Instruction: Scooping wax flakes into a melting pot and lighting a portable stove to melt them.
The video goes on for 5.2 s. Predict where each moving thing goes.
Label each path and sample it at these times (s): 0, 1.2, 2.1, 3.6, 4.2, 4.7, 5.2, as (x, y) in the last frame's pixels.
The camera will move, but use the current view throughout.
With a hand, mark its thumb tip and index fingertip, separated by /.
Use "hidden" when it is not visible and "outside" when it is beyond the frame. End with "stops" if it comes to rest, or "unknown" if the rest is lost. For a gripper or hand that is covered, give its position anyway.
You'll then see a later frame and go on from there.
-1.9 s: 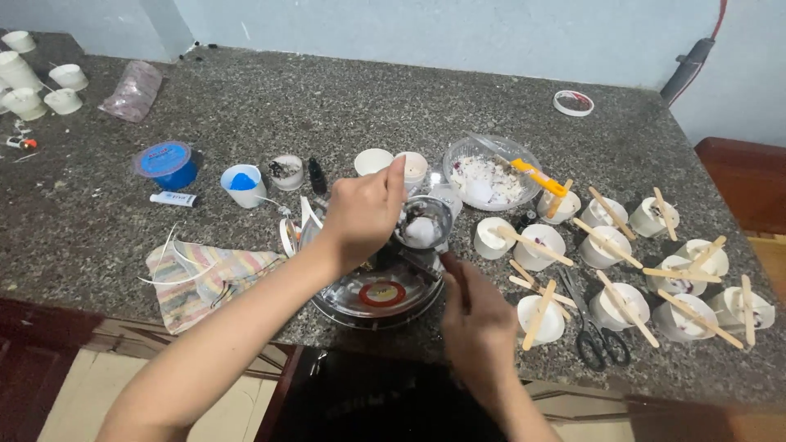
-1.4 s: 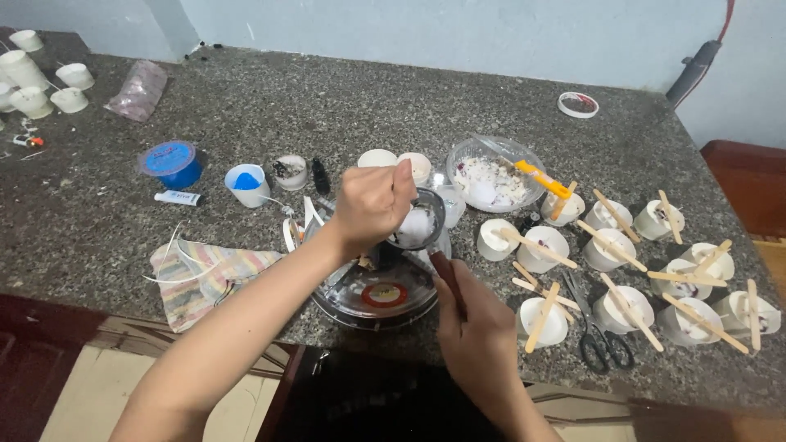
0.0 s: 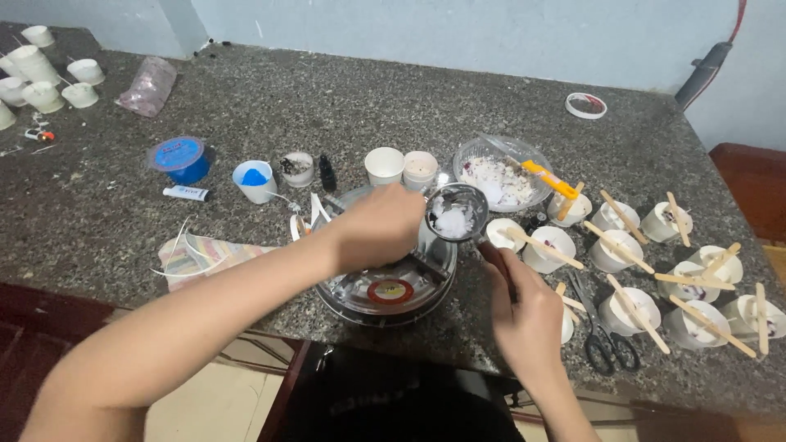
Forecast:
small metal melting ladle with wooden handle: (457, 214) (456, 226) (457, 209) (461, 211) (512, 175) (462, 143) (562, 190)
left hand: (385, 225)/(393, 242) (404, 200)/(400, 213) (417, 223)/(419, 244) (410, 221)/(408, 226) (465, 150)/(451, 100) (290, 160)/(283, 141) (343, 198)/(348, 185)
right hand: (492, 270)/(484, 247) (488, 280)/(487, 258) (475, 258)/(485, 241) (496, 253)/(494, 239) (559, 214)/(548, 197) (503, 175)/(492, 164) (621, 227)/(601, 214)

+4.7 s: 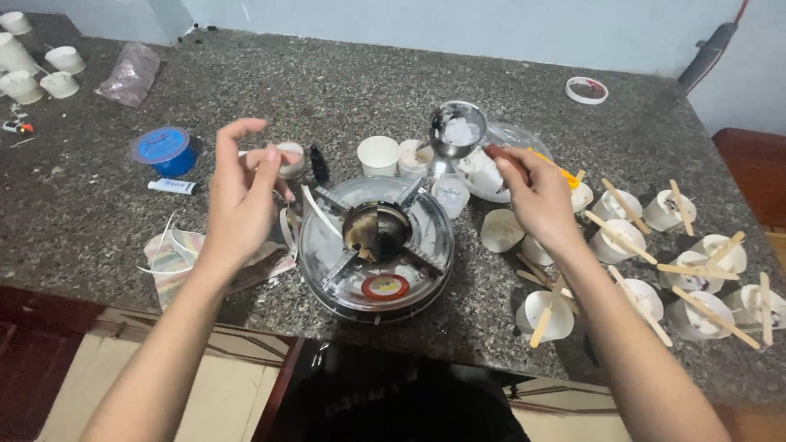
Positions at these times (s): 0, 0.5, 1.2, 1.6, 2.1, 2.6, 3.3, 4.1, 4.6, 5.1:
small metal melting ladle with wooden handle: (457, 129) (567, 176) (553, 204) (525, 226) (497, 227) (495, 227) (482, 226) stops
white plastic cup of blue gel: (245, 172) (245, 172) (245, 172) (245, 172) (245, 172) (245, 172) (245, 172) (247, 165) (226, 230) (169, 209)
white paper cup: (501, 230) (501, 230) (492, 245) (488, 253) (479, 251) stops
left hand: (273, 150)/(265, 129) (330, 190)/(336, 176) (474, 235)/(470, 252) (482, 279)/(467, 270) (443, 234)/(439, 239) (375, 200)/(377, 199) (220, 173)/(195, 129) (270, 181)/(224, 127) (254, 260)/(217, 179) (207, 235)/(160, 189)
right hand: (500, 162)/(489, 151) (624, 215)/(603, 201) (593, 240)/(590, 222) (562, 253)/(552, 237) (550, 246)/(546, 226) (548, 243)/(559, 227) (601, 206)/(597, 195) (481, 188)/(469, 179) (462, 200)/(455, 188) (615, 197)/(604, 197)

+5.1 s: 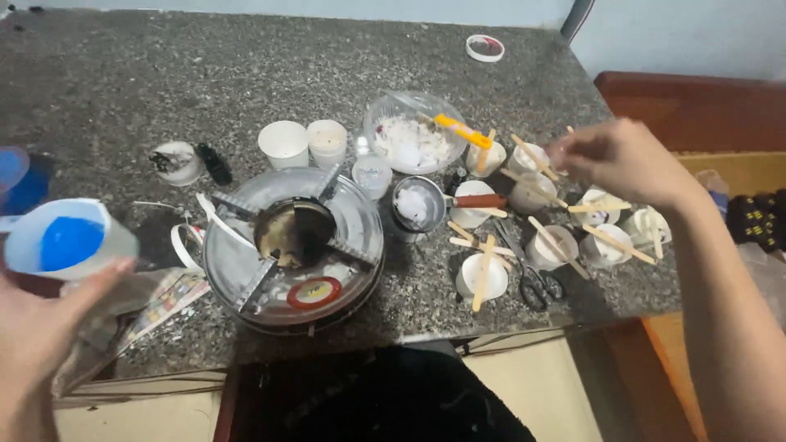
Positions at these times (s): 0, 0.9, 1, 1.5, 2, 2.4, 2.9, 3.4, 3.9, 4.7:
white plastic cup of blue gel: (69, 243) (323, 207) (335, 207) (344, 192) (332, 182) (338, 189) (330, 191) (310, 197) (317, 199) (302, 192)
black-handled scissors: (529, 273) (529, 273) (566, 295) (621, 252) (398, 212) (384, 214) (379, 215) (392, 219) (378, 224) (371, 221)
left hand: (128, 265)/(53, 219) (356, 247)/(294, 121) (365, 248)/(310, 122) (381, 228)/(318, 105) (360, 216)/(327, 127) (366, 218)/(334, 131) (357, 224)/(329, 140) (333, 226)/(312, 143) (344, 229)/(319, 141) (339, 221)/(306, 138)
right hand: (560, 163)/(549, 164) (580, 324)/(580, 286) (584, 331)/(582, 290) (619, 274)/(624, 227) (431, 243)/(431, 220) (408, 243)/(381, 220) (402, 233)/(401, 230) (424, 248)/(418, 189) (405, 259)/(418, 204) (401, 254)/(404, 200)

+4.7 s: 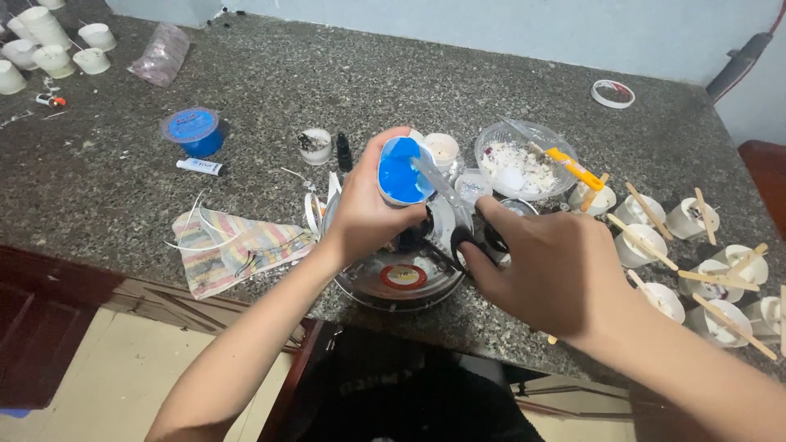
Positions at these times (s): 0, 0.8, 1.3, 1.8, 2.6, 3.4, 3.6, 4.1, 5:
white plastic cup of blue gel: (407, 171) (403, 182) (396, 183) (269, 147) (280, 170) stops
black-handled scissors: (458, 207) (478, 198) (482, 189) (488, 210) (480, 219) (504, 191) (505, 189) (502, 196) (480, 208)
chunk of blue gel: hidden (421, 135) (426, 120) (435, 165) (427, 175) (443, 123) (443, 122) (439, 131) (415, 150)
white and blue lighter: (200, 166) (200, 166) (200, 166) (200, 166) hidden (374, 159) (391, 166) (391, 172) (384, 185)
left hand: (421, 207)/(408, 132) (418, 214)/(412, 157) (413, 214)/(406, 159) (296, 170)/(267, 137) (203, 171)/(200, 160) (375, 141)/(387, 141) (384, 136)/(414, 164) (388, 134)/(394, 190) (386, 154)/(374, 206)
right hand: (470, 249)/(482, 202) (488, 248)/(499, 192) (492, 232)/(501, 221) (496, 243)/(502, 210) (501, 259)/(502, 224) (521, 236)/(525, 193) (523, 235)/(527, 192) (516, 240)/(524, 196) (495, 248)/(497, 206)

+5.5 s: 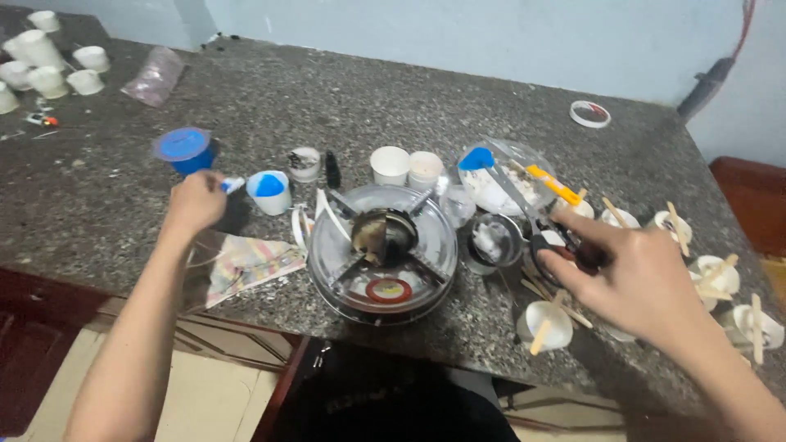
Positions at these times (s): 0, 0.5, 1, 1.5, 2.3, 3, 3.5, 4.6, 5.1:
black-handled scissors: (534, 217) (646, 202) (659, 213) (618, 214) (553, 221) (492, 223) (486, 237) (466, 240) (473, 235)
chunk of blue gel: (476, 160) (580, 123) (595, 137) (558, 140) (492, 159) (432, 167) (425, 185) (398, 192) (409, 187)
white lighter with orange button: hidden hidden hidden hidden (261, 197) (405, 224) (392, 225) (367, 227) (361, 221)
left hand: (213, 191)/(224, 182) (354, 126)/(336, 153) (401, 161)/(402, 158) (298, 189)/(293, 188) (267, 195)/(261, 199) (410, 217)/(417, 237) (401, 194)/(392, 250) (367, 198)/(356, 245) (360, 192)/(365, 245)
right hand: (546, 257)/(554, 214) (652, 238)/(665, 202) (669, 249)/(680, 215) (631, 246)/(638, 215) (568, 260)/(569, 221) (511, 260)/(513, 218) (510, 283)/(509, 239) (486, 282)/(485, 238) (495, 278)/(494, 236)

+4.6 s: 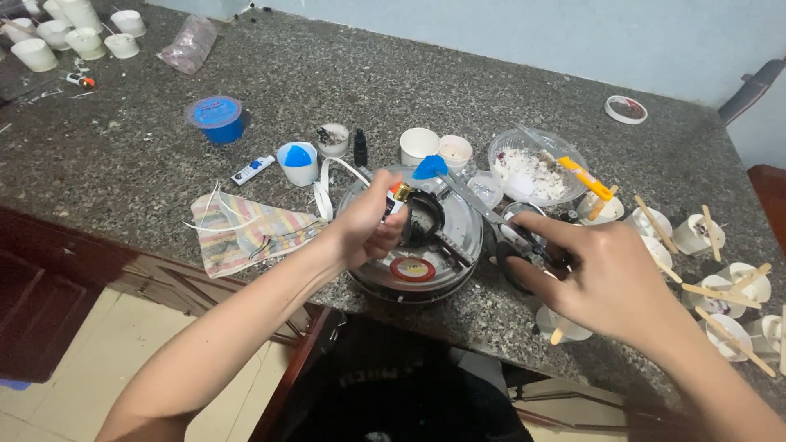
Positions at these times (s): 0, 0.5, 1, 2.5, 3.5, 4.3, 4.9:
black-handled scissors: (495, 221) (502, 217) (517, 213) (524, 205) (541, 204) (525, 207) (527, 197)
chunk of blue gel: (430, 168) (441, 165) (458, 158) (465, 143) (483, 141) (469, 148) (479, 144)
white lighter with orange button: (394, 203) (390, 196) (307, 158) (377, 193) (282, 108) (204, 142) (195, 168)
coil of white wick string: (330, 187) (327, 186) hidden (323, 183) (310, 130) (241, 199) (241, 199)
left hand: (396, 173)/(384, 219) (391, 166)/(393, 219) (299, 150)/(330, 150) (368, 167)/(375, 217) (289, 112)/(300, 115) (205, 148)/(201, 142) (132, 132)/(104, 114)
right hand: (512, 264)/(514, 221) (521, 261)/(523, 220) (538, 253)/(543, 214) (541, 245)/(549, 201) (552, 242)/(560, 201) (535, 245)/(546, 203) (543, 241)/(552, 206)

